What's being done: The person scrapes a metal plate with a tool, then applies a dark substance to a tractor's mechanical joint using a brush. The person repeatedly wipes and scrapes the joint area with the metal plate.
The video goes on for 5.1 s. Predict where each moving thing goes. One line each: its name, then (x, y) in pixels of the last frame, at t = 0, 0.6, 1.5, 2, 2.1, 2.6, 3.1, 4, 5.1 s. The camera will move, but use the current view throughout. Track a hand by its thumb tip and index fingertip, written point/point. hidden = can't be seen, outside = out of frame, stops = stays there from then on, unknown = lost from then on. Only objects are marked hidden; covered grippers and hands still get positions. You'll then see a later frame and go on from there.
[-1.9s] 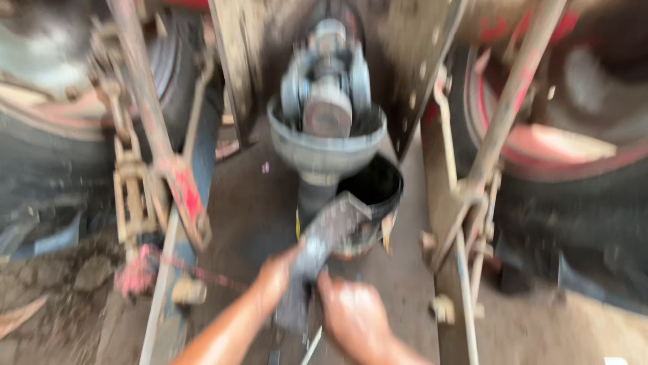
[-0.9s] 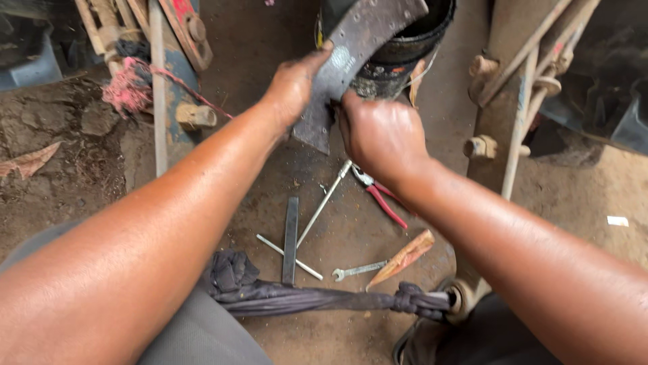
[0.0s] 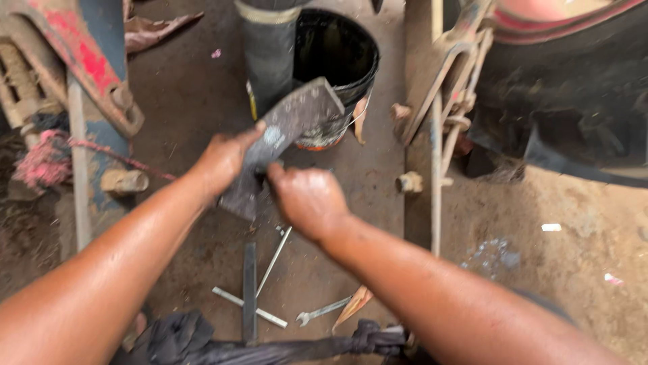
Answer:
curved perforated metal plate: (270, 139) (276, 147) (281, 145) (274, 135) (276, 139) (275, 130) (262, 113) (268, 111) (241, 90)
small metal scraping tool: hidden hidden hidden (271, 173) (273, 174) (272, 165) (323, 127) (289, 146) (312, 133)
left hand: (261, 126)/(267, 150) (267, 130)/(276, 153) (270, 128)/(282, 154) (265, 122)/(283, 155) (265, 125)/(279, 154) (257, 113)/(276, 139) (242, 104)/(267, 121) (247, 96)/(276, 122) (247, 104)/(230, 102)
right hand: (278, 186)/(278, 180) (278, 190)/(284, 185) (298, 189)/(293, 181) (268, 175)/(276, 182) (274, 178)/(283, 183) (263, 163)/(274, 172) (320, 135)/(327, 123) (276, 149)/(267, 157) (313, 139)/(325, 131)

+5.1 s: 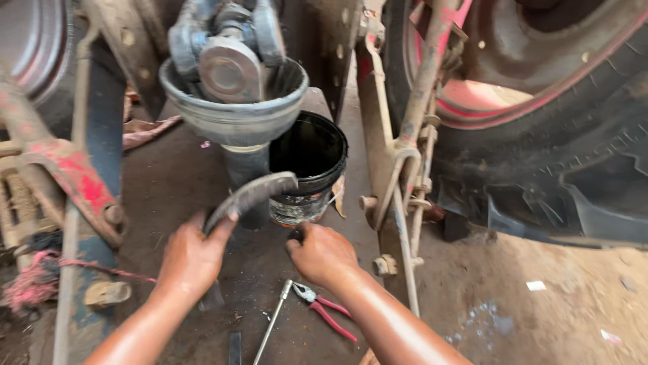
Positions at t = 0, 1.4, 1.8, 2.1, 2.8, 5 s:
curved perforated metal plate: (233, 205) (276, 256) (275, 266) (278, 272) (279, 272) (214, 75)
small metal scraping tool: (296, 235) (290, 238) (284, 245) (288, 254) (291, 259) hidden
left hand: (238, 219)/(225, 213) (264, 260)/(274, 252) (271, 272)/(274, 263) (273, 278)/(265, 270) (268, 284)/(263, 259) (233, 92)/(161, 24)
right hand: (296, 243)/(307, 231) (294, 242)/(298, 233) (290, 251)/(298, 243) (294, 260)/(308, 263) (294, 272)/(306, 269) unknown

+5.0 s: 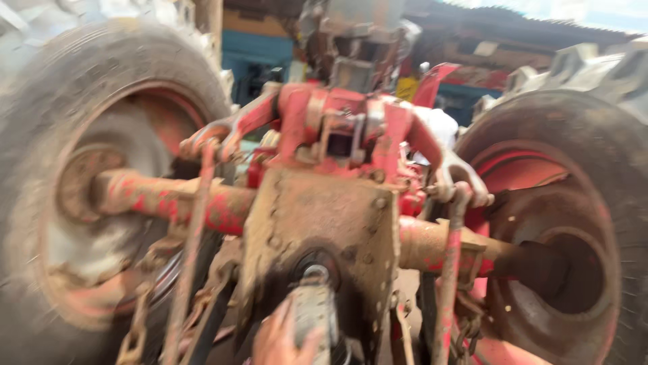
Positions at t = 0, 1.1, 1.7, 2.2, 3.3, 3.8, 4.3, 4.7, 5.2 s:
curved perforated metal plate: (312, 316) (320, 319) (314, 322) (316, 326) hidden hidden hidden (299, 343) (303, 325)
small metal scraping tool: hidden hidden hidden (320, 309) hidden hidden hidden (301, 330) (307, 318)
left hand: (321, 327)/(292, 289) (335, 336)/(311, 293) (333, 340)/(312, 297) (332, 341)/(315, 297) unknown

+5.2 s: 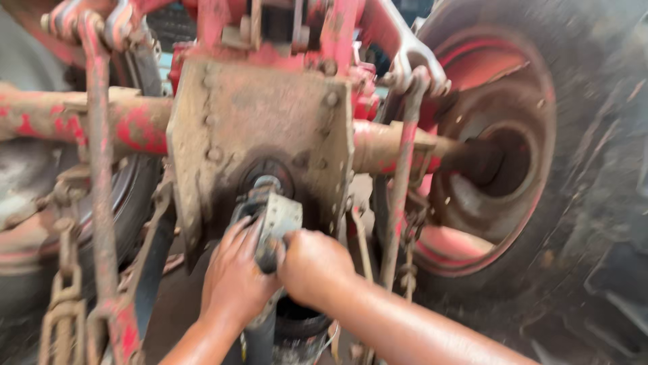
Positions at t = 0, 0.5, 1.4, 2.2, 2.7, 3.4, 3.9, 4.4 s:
small metal scraping tool: (273, 243) (268, 243) hidden hidden hidden (287, 249) (281, 265) (285, 240)
left hand: (286, 273)/(260, 219) (276, 263)/(254, 229) (286, 265)/(257, 229) (291, 268)/(257, 231) (283, 258)/(257, 230) (285, 264)/(255, 233) (274, 264)/(256, 231) (288, 273)/(253, 231)
right hand: (275, 252)/(287, 256) (275, 251)/(285, 257) (286, 249)/(288, 240) (294, 247)/(295, 239) (278, 250)/(285, 248) (293, 250)/(292, 255) (277, 273)/(278, 236) (284, 247)/(291, 230)

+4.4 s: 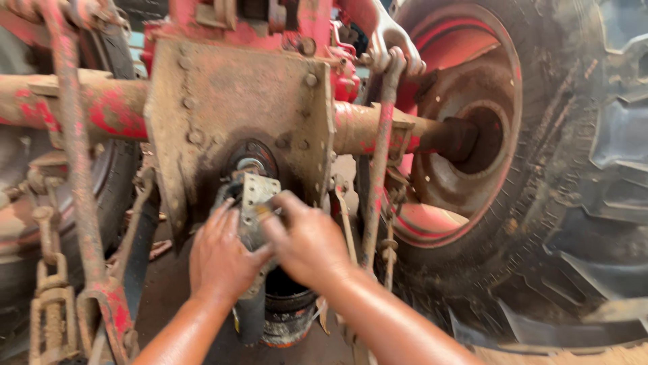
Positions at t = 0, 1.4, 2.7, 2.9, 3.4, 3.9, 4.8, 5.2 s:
curved perforated metal plate: (253, 231) (268, 236) (266, 231) (270, 228) (267, 230) (267, 223) (262, 229) (255, 228)
left hand: (271, 243)/(235, 204) (288, 247)/(247, 211) (283, 251)/(249, 206) (286, 246)/(250, 201) (291, 237)/(248, 204) (289, 233)/(246, 200) (286, 239)/(247, 207) (285, 240)/(241, 205)
right hand: (263, 218)/(271, 202) (282, 220)/(282, 210) (275, 218)/(286, 215) (271, 206)/(286, 215) (274, 209)/(286, 204) (285, 202)/(286, 192) (281, 211)/(281, 201) (265, 210)/(275, 212)

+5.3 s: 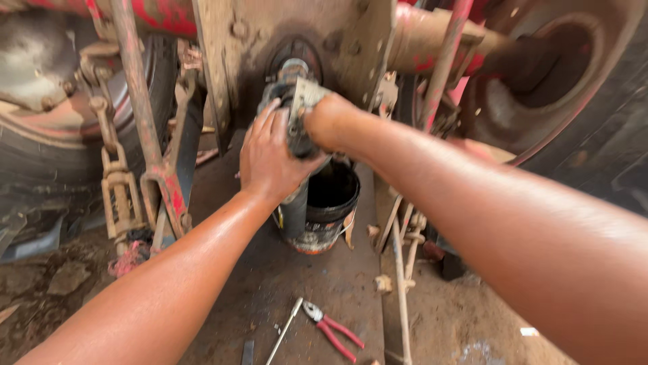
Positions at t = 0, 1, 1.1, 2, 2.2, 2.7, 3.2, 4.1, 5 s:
curved perforated metal plate: (300, 139) (294, 139) (295, 141) (297, 139) (296, 137) (296, 141) (290, 130) (288, 136) (287, 135)
left hand: (324, 153)/(287, 109) (319, 157)/(277, 113) (320, 155)/(280, 114) (323, 155)/(282, 111) (327, 153)/(283, 110) (314, 157)/(280, 112) (320, 153)/(285, 110) (314, 160)/(280, 114) (312, 158)/(278, 112)
right hand: (304, 112)/(317, 121) (305, 127)/(314, 127) (312, 123)/(317, 121) (317, 122)/(321, 120) (311, 122)/(314, 119) (303, 123)/(312, 124) (307, 135)/(307, 130) (299, 142)/(301, 138) (292, 134)/(298, 137)

